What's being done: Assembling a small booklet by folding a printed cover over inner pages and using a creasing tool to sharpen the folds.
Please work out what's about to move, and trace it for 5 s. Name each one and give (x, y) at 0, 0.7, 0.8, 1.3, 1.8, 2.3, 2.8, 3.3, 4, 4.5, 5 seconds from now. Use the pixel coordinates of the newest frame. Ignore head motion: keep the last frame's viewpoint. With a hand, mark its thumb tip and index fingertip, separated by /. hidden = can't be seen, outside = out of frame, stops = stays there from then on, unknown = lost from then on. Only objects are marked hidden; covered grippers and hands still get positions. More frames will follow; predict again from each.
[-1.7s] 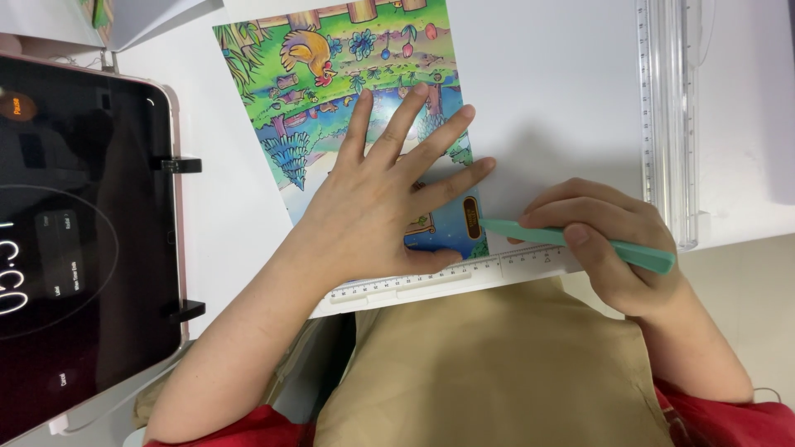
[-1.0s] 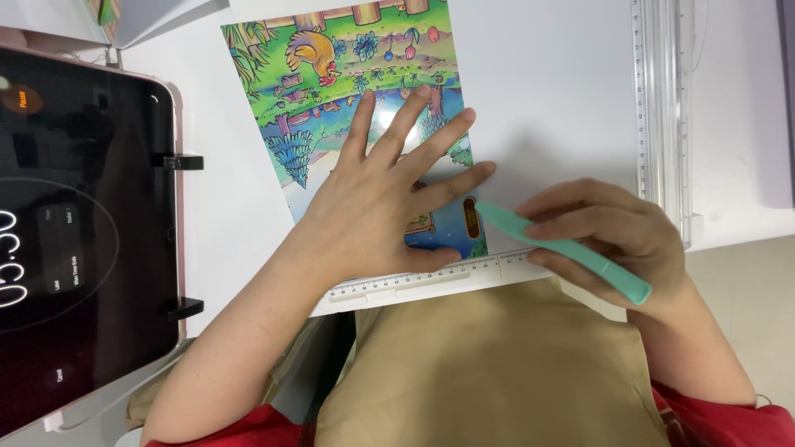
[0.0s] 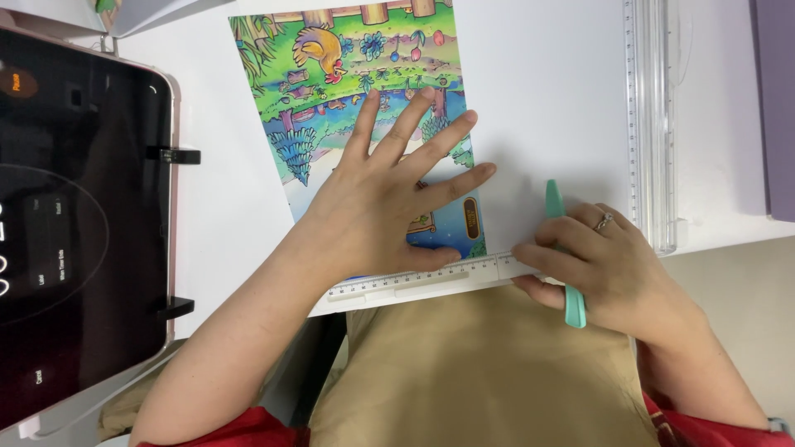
teal plastic creasing tool: (565, 253) (556, 251) (557, 251) (558, 254) (559, 252) (559, 252) (559, 251) (580, 259) (564, 279) (559, 287) (555, 294)
right hand: (518, 269)/(525, 255) (513, 267)/(503, 255) (513, 269)/(502, 255) (513, 269)/(503, 250) (515, 272)/(506, 248) (515, 271)/(506, 250) (515, 271)/(507, 248) (532, 245)/(520, 234) (516, 258)/(517, 266) (513, 261)/(515, 267) (508, 260)/(507, 264)

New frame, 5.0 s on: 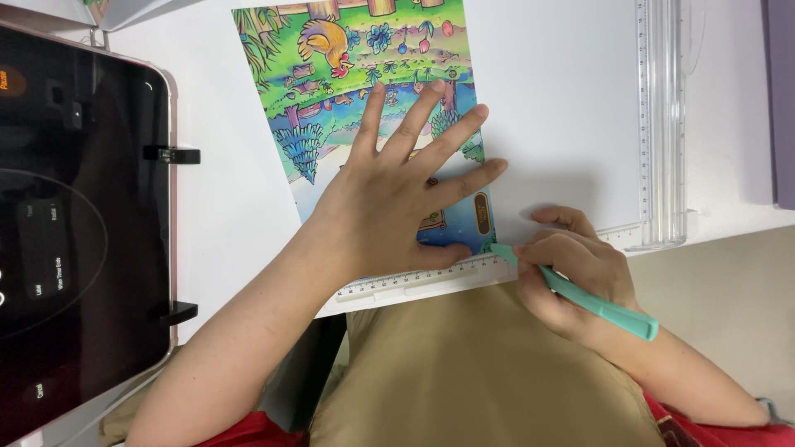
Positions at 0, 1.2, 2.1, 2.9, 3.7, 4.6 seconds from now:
teal plastic creasing tool: (573, 292) (586, 271) (571, 281) (572, 271) (562, 269) (591, 266)
right hand: (523, 259)/(523, 262) (539, 243)/(537, 248) (526, 255)/(523, 267) (524, 252)/(523, 261) (515, 240)/(514, 240) (539, 240)/(539, 243)

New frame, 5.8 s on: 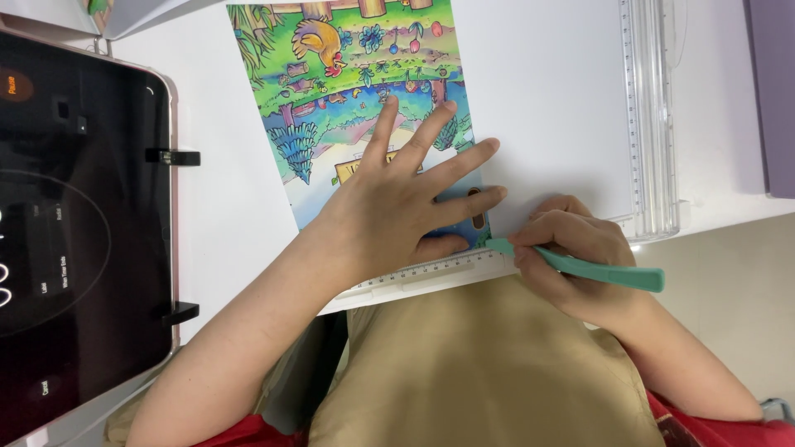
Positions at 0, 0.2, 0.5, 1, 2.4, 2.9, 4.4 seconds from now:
teal plastic creasing tool: (574, 266) (629, 242) (661, 234) (618, 246) (602, 270) (600, 267) (569, 243)
left hand: (473, 245)/(501, 194) (470, 248)/(501, 195) (452, 241)/(511, 222) (496, 306)/(530, 237) (516, 260)/(543, 242) (517, 262)/(547, 244) (516, 261)/(525, 236)
right hand: (525, 250)/(522, 250) (581, 216)/(582, 226) (610, 207)/(606, 206) (565, 225)/(558, 218) (549, 247)/(550, 260) (542, 246)/(551, 255) (518, 212)/(514, 222)

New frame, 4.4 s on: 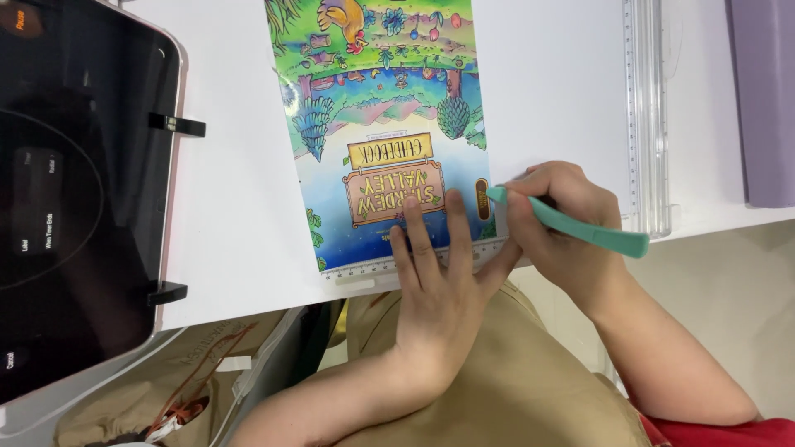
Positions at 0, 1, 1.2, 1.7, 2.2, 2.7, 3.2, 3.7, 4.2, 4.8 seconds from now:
teal plastic creasing tool: (566, 223) (548, 72) (545, 41) outside outside (592, 230) (583, 253) (570, 264) (561, 269) (550, 211)
left hand: (512, 246)/(526, 215) (481, 243)/(510, 231) (479, 246)/(511, 228) (477, 252)/(512, 229) (483, 249)/(526, 237) (505, 254)/(536, 226) (510, 251)/(540, 234) (510, 248)/(534, 233) (514, 250)/(528, 228) (495, 242)/(527, 221)
right hand: (518, 194)/(514, 204) (496, 57)/(502, 68) (490, 26)/(496, 41) outside outside (513, 239)/(523, 240) (547, 240)/(528, 261) (541, 250)/(521, 265) (536, 243)/(511, 253) (524, 183)/(504, 205)

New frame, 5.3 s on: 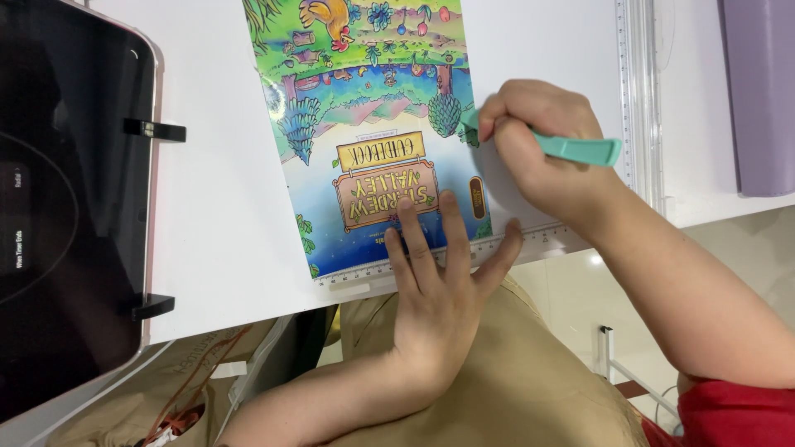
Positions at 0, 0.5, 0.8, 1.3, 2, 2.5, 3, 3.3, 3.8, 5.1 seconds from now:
teal plastic creasing tool: (542, 142) (532, 59) outside outside (578, 238) (567, 257) (552, 217) (536, 114) outside (592, 240)
left hand: (486, 245)/(516, 217) (478, 246)/(512, 217) (482, 240)/(512, 220) (471, 250)/(520, 225) (518, 249)/(538, 228) (514, 247)/(537, 230) (511, 243)/(537, 225) (486, 246)/(527, 222) (478, 255)/(535, 227) (525, 246)/(530, 216)
right hand: (511, 124)/(489, 145) (498, 48)/(472, 67) outside/(473, 16) outside (528, 228)/(529, 235) (529, 243)/(526, 252) (512, 193)/(518, 208) (498, 90)/(507, 100) outside/(491, 19) (537, 227)/(532, 238)

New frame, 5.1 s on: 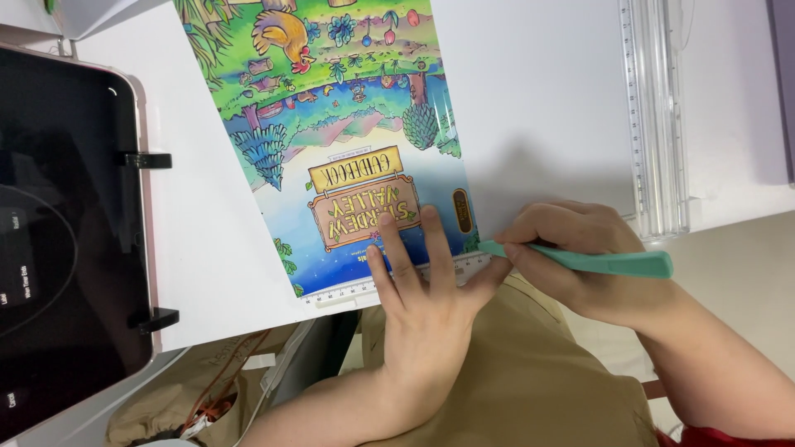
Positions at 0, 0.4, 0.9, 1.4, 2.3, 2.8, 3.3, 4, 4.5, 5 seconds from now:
teal plastic creasing tool: (574, 260) (573, 264) (575, 263) (578, 265) (572, 277) (565, 247) (564, 188) (603, 279) (576, 282) (558, 308)
left hand: (511, 261)/(506, 235) (513, 263)/(505, 235) (510, 266)/(509, 239) (509, 264)/(514, 245) (512, 265)/(515, 247) (476, 262)/(524, 241) (467, 258)/(522, 238) (488, 256)/(529, 239) (502, 261)/(488, 243) (461, 263)/(490, 243)
right hand: (515, 246)/(511, 257) (514, 248)/(508, 255) (515, 248)/(513, 259) (519, 249)/(517, 260) (515, 255)/(515, 258) (501, 219)/(500, 227) (502, 188)/(499, 195) (525, 297)/(531, 273) (545, 265)/(523, 285) (534, 284)/(514, 301)

